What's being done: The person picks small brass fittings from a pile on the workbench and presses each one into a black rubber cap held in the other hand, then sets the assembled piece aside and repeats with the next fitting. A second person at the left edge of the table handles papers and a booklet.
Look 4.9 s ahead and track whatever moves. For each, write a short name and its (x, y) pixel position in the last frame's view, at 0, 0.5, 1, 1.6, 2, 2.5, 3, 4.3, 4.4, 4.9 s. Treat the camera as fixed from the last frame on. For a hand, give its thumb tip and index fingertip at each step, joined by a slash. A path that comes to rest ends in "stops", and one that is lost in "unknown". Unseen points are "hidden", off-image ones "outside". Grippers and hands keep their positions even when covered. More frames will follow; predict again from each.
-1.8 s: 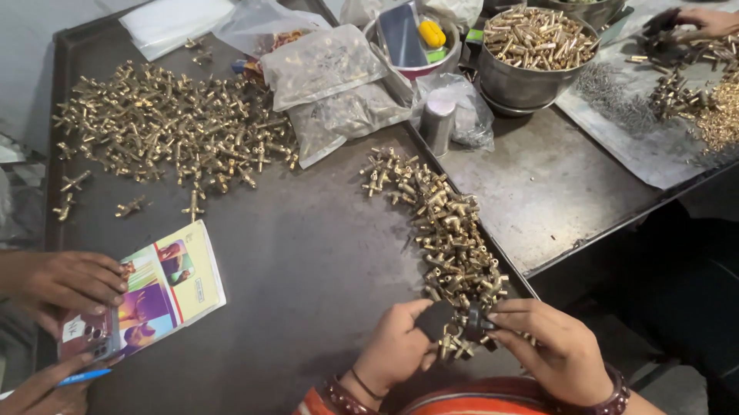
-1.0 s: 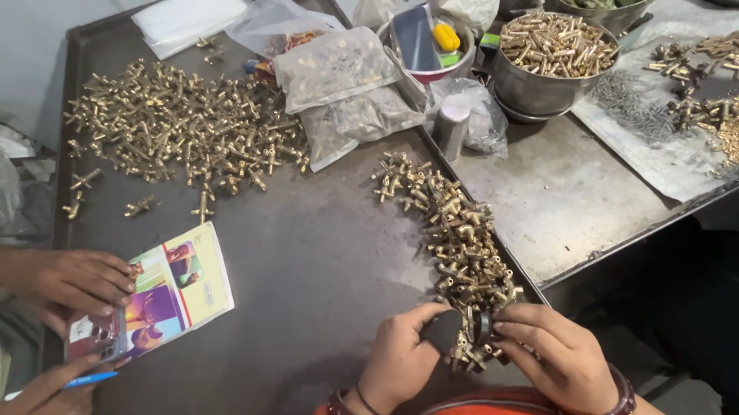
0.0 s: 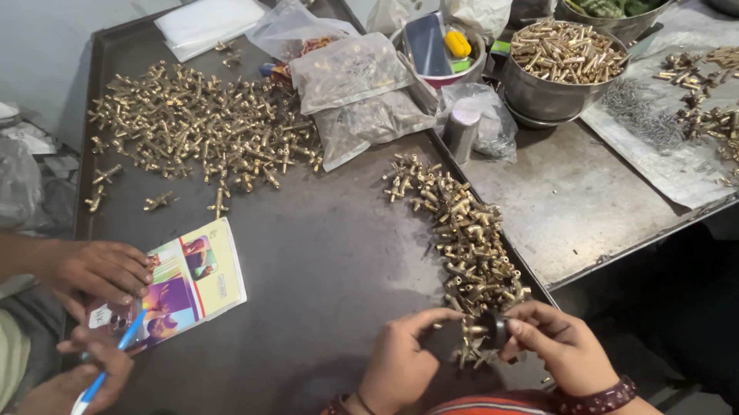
round black cap: (494, 331) (508, 323) (507, 332) (504, 330) (504, 315) (504, 329) (501, 325) (508, 325) (511, 326) (507, 329)
flat black gripping tool: (442, 339) (260, 235) (435, 258) (453, 289) (452, 331) (460, 349) (448, 327) (334, 237) (311, 207) (363, 224)
brass valve fitting: hidden hidden hidden (461, 274) (477, 316) (482, 329) (476, 328) (355, 221) hidden hidden
left hand: (448, 337)/(454, 316) (266, 225)/(278, 218) (429, 267)/(431, 238) (443, 295)/(457, 275) (446, 336)/(461, 308) (457, 351)/(475, 317) (457, 322)/(469, 326) (332, 246)/(337, 221) (312, 206)/(308, 195) (398, 221)/(395, 210)
right hand: (518, 325)/(509, 319) (527, 323)/(520, 318) (525, 333)/(521, 324) (523, 332)/(517, 323) (528, 326)/(520, 309) (523, 337)/(515, 320) (523, 343)/(521, 327) (526, 326)/(524, 317) (530, 327)/(526, 319) (521, 329)/(521, 323)

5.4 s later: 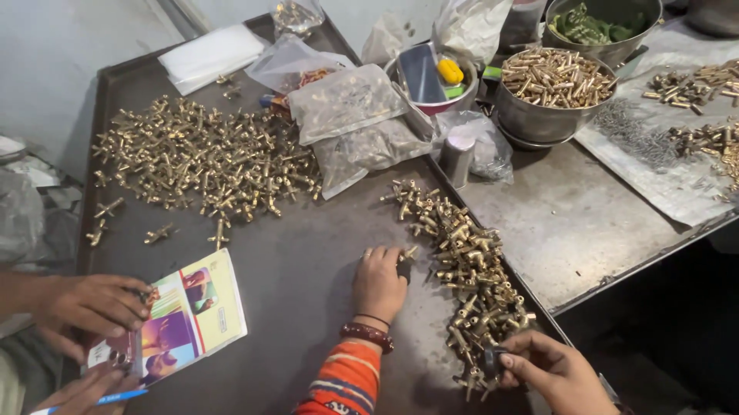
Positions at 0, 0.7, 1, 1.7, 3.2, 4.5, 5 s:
round black cap: (493, 361) (485, 345) (482, 354) (481, 350) (502, 344) (490, 347) (492, 342)
flat black gripping tool: (404, 270) (440, 358) (446, 358) (443, 351) (385, 268) (445, 316) (442, 345)
brass valve fitting: (408, 255) (464, 356) (464, 360) (461, 350) (302, 224) stops
brass valve fitting: hidden hidden hidden hidden hidden (438, 293) (458, 326)
left hand: (398, 276)/(401, 253) (445, 354)/(459, 343) (450, 357)/(464, 343) (449, 347)/(455, 363) (386, 278)/(390, 254) (439, 316)/(426, 309) (449, 340)/(463, 329)
right hand: (509, 361)/(506, 352) (507, 352)/(499, 336) (501, 359)/(494, 345) (504, 365)/(503, 346) (518, 346)/(515, 338) (510, 348)/(507, 338) (515, 349)/(508, 332)

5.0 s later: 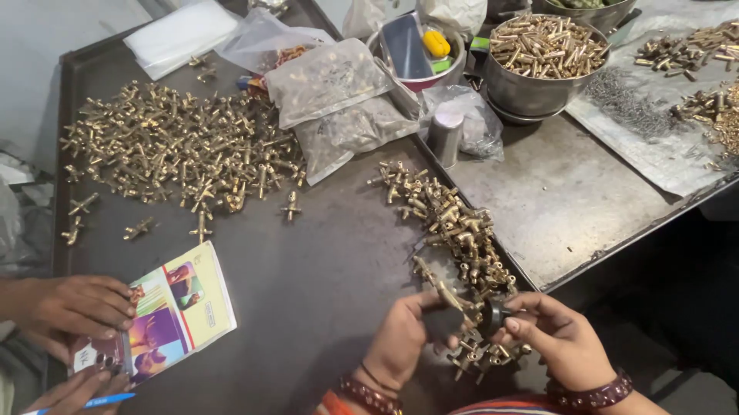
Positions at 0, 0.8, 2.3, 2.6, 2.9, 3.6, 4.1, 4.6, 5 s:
flat black gripping tool: (441, 323) (459, 341) (440, 325) (443, 331) (446, 338) (441, 331) (438, 327) (419, 316) (438, 334)
brass valve fitting: (457, 303) (474, 313) (466, 325) (468, 330) (473, 329) hidden hidden hidden hidden
brass valve fitting: (424, 271) (423, 269) (423, 269) (423, 269) (423, 269) (431, 267) (448, 311) (445, 311) (470, 329)
left hand: (448, 318)/(462, 306) (472, 335)/(478, 316) (446, 323)/(460, 324) (450, 331)/(463, 311) (455, 332)/(466, 308) (411, 289)/(424, 261) (426, 333)/(429, 298) (423, 314)/(431, 296) (443, 330)/(462, 321)
right hand: (515, 323)/(507, 307) (515, 335)/(513, 317) (509, 346)/(504, 330) (502, 344)/(505, 325) (514, 324)/(504, 321) (515, 322)/(510, 314) (511, 319)/(504, 312) (520, 323)/(513, 317) (514, 333)/(506, 318)

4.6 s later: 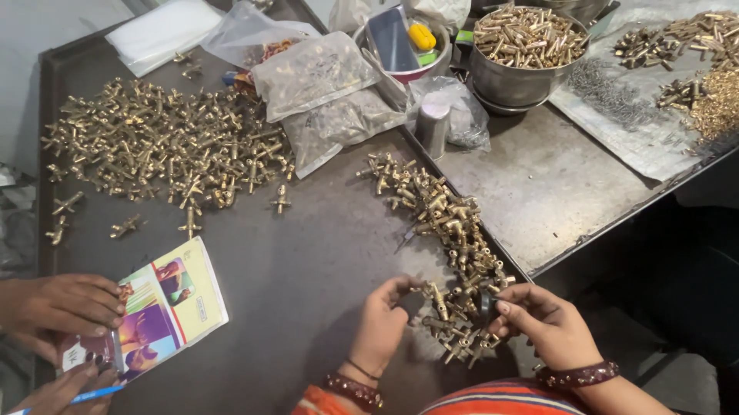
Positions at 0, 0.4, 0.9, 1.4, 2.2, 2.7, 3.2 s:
round black cap: (486, 305) (480, 311) (479, 321) (478, 313) (473, 320) (502, 297) (518, 326)
flat black gripping tool: (410, 304) (429, 320) (436, 327) (437, 324) (435, 330) (372, 296) (315, 206)
brass valve fitting: (281, 201) (281, 201) (281, 201) (281, 201) (281, 201) (281, 201) (277, 171)
brass valve fitting: (435, 299) (459, 313) (462, 325) (462, 315) (458, 320) (390, 288) hidden
left hand: (414, 303)/(421, 285) (434, 316)/(452, 306) (440, 329)/(456, 314) (443, 325)/(456, 311) (439, 333)/(455, 304) (371, 300)/(385, 277) (308, 215)/(297, 169)
right hand: (508, 307)/(501, 302) (503, 317)/(494, 303) (499, 326)/(495, 314) (499, 320)/(495, 305) (493, 329)/(491, 314) (520, 300)/(513, 292) (531, 332)/(537, 321)

